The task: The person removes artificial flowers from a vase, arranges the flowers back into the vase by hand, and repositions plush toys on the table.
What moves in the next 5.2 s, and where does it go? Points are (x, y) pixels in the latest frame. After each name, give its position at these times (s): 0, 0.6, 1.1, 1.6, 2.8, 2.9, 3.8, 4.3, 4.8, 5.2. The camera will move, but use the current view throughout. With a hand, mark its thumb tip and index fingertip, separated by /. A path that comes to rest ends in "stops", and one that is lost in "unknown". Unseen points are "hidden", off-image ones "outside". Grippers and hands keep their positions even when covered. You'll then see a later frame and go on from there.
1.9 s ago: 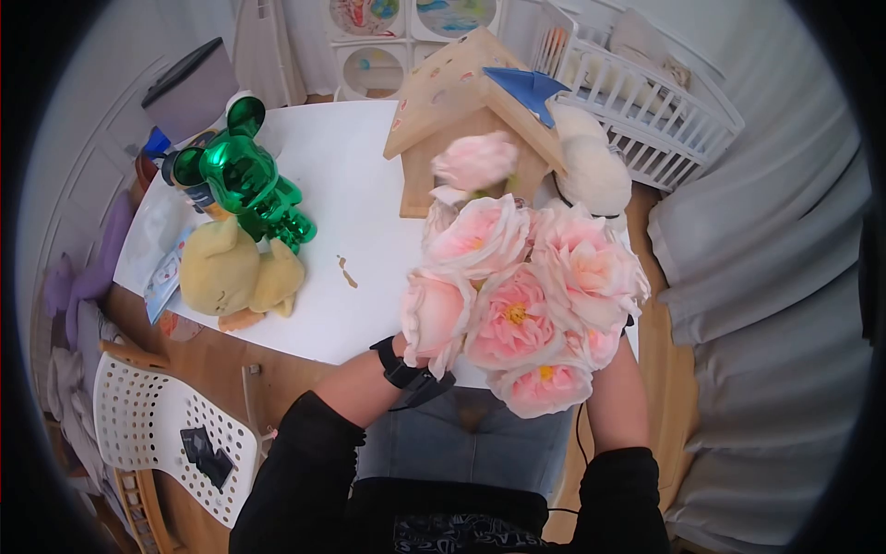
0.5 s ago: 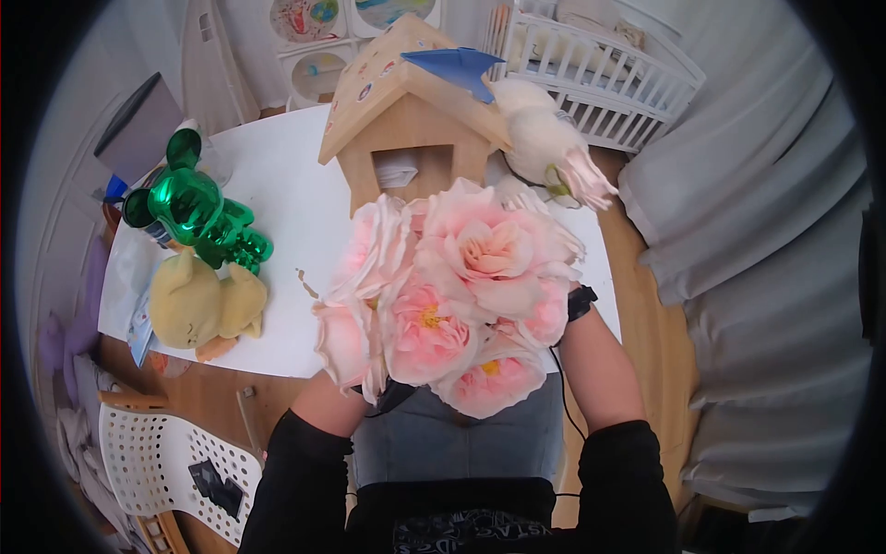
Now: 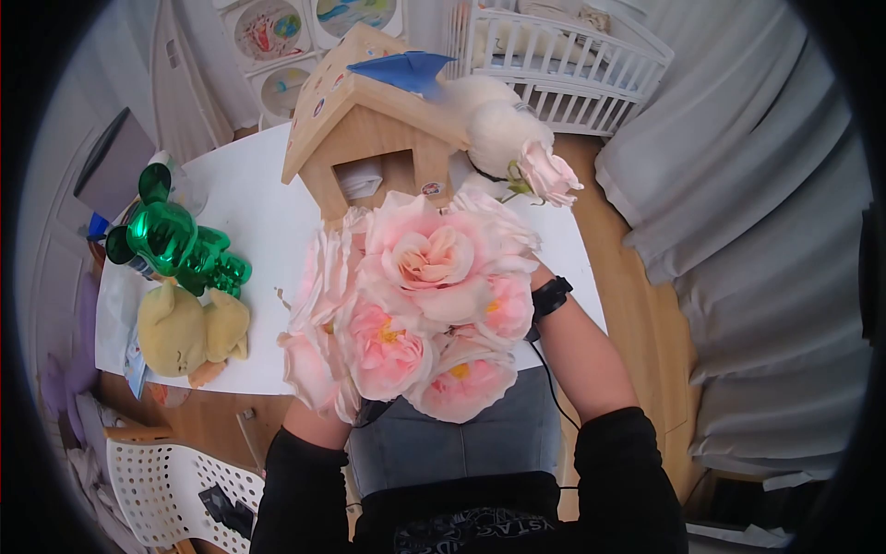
bouquet of pink artificial roses: (411, 302) (409, 306) (419, 301) (405, 290) (391, 280) (391, 281) (392, 281) (376, 273) (400, 273) (410, 269)
pink artificial rose: (545, 175) (554, 215) (552, 241) (591, 187) (602, 327) (608, 299) (489, 317) (458, 298) (450, 404) (428, 419)
left hand: (328, 349)/(346, 340) (338, 325)/(357, 315) (346, 329)/(364, 320) (358, 320)/(375, 310) (380, 309)/(396, 298) (380, 310)/(396, 299) (384, 316)/(398, 304) (390, 317)/(402, 303) (388, 310)/(399, 296) (392, 323)/(402, 309)
right hand: (443, 257)/(429, 200) (465, 234)/(447, 205) (467, 236)/(453, 214) (493, 207)/(484, 195) (450, 323)/(448, 316) (450, 318)/(455, 313) (449, 334)/(447, 272) (432, 336)/(447, 266) (466, 391)/(450, 356) (404, 455)/(393, 385)

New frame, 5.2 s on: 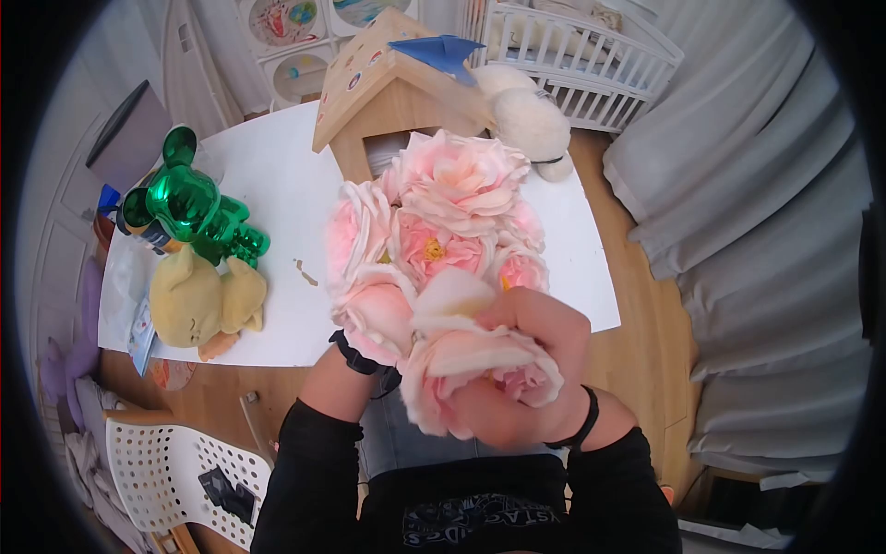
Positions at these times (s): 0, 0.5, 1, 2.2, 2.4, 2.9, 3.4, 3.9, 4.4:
bouquet of pink artificial roses: (433, 242) (431, 247) (430, 247) (423, 264) (427, 262) (440, 271) (441, 277) (440, 271) (434, 276)
pink artificial rose: (473, 363) (476, 325) (480, 320) (458, 341) (464, 337) (486, 350) (490, 357) (486, 353) (482, 360)
left hand: (413, 294)/(423, 281) (425, 282)/(433, 269) (429, 280)/(436, 267) (396, 285)/(399, 270) (360, 272)/(363, 258) (392, 229)/(393, 217) (401, 205)/(396, 198) (412, 200)/(407, 181) (396, 214)/(392, 195)
right hand: (446, 404)/(441, 328) (461, 320)/(466, 302) (451, 345)/(483, 322) (459, 200)/(454, 183) (457, 203)/(450, 186) (453, 216)/(443, 194) (463, 225)/(452, 193) (466, 213)/(456, 190) (467, 205)/(460, 178)

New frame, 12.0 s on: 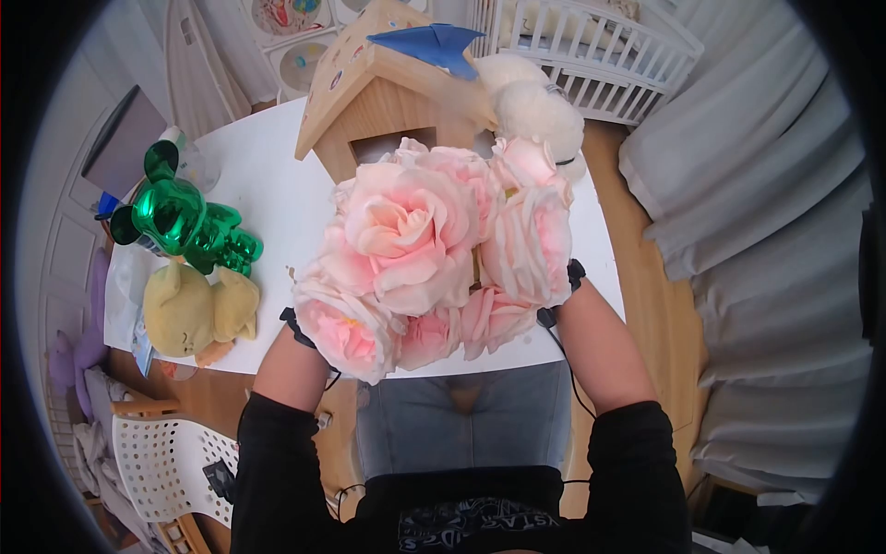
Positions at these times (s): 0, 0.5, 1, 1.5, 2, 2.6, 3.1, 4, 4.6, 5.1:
bouquet of pink artificial roses: (436, 256) (435, 255) (434, 255) (435, 256) (436, 256) (437, 256) (438, 256) (442, 250) (435, 233) (429, 220)
pink artificial rose: hidden hidden hidden hidden hidden hidden hidden (670, 184) (665, 471) (645, 350)
left hand: (393, 230)/(388, 194) (395, 226)/(390, 189) (393, 231)/(388, 192) (390, 235)/(385, 196) (388, 239)/(383, 198) (385, 239)/(380, 198) (381, 244)/(376, 200) (380, 257)/(374, 206) unknown

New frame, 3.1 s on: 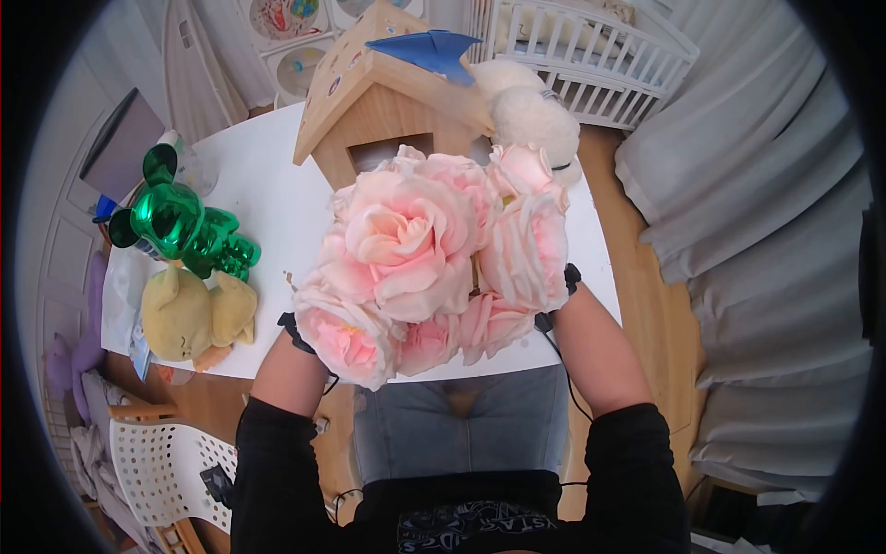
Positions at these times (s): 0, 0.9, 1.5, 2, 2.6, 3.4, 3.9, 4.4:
bouquet of pink artificial roses: (435, 260) (439, 255) (432, 238) (426, 225) (430, 236) (431, 224) (426, 210) (406, 225)
pink artificial rose: hidden (664, 187) (663, 470) (641, 350) (572, 373) (494, 419) (512, 370) (668, 307)
right hand: (512, 247)/(483, 212) (622, 209)/(595, 207) (492, 438)/(499, 425) (483, 350)/(494, 333) (485, 347)/(468, 321) (477, 356)/(464, 330) (463, 344)/(448, 308) (579, 314)/(535, 302)

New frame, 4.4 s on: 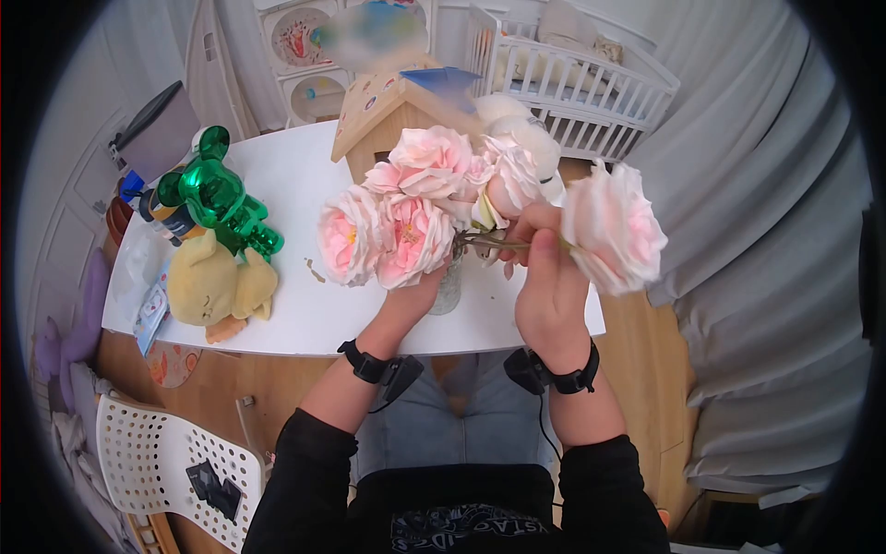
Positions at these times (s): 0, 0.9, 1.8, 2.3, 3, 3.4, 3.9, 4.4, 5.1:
bouquet of pink artificial roses: (422, 208) (427, 208) (436, 216) (431, 218) (433, 205) (435, 236) (441, 232) (434, 218) (440, 212)
pink artificial rose: (609, 230) (495, 224) (477, 254) (476, 253) (432, 248) (430, 297) hidden hidden hidden
left hand: (448, 250)/(440, 224) (447, 260)/(444, 225) (444, 262)/(441, 224) (434, 270)/(438, 236) (370, 194)/(402, 174) (347, 214)/(375, 195) (374, 219)/(398, 199) (380, 229)/(401, 208) (404, 225)/(421, 204)
right hand: (546, 232)/(517, 238) (463, 263)/(469, 222) (496, 270)/(476, 251) (500, 279)/(470, 245) (474, 254)/(458, 219) (462, 251)/(444, 227) (466, 272)/(449, 244) (469, 254)/(448, 225) (465, 265)/(451, 231)

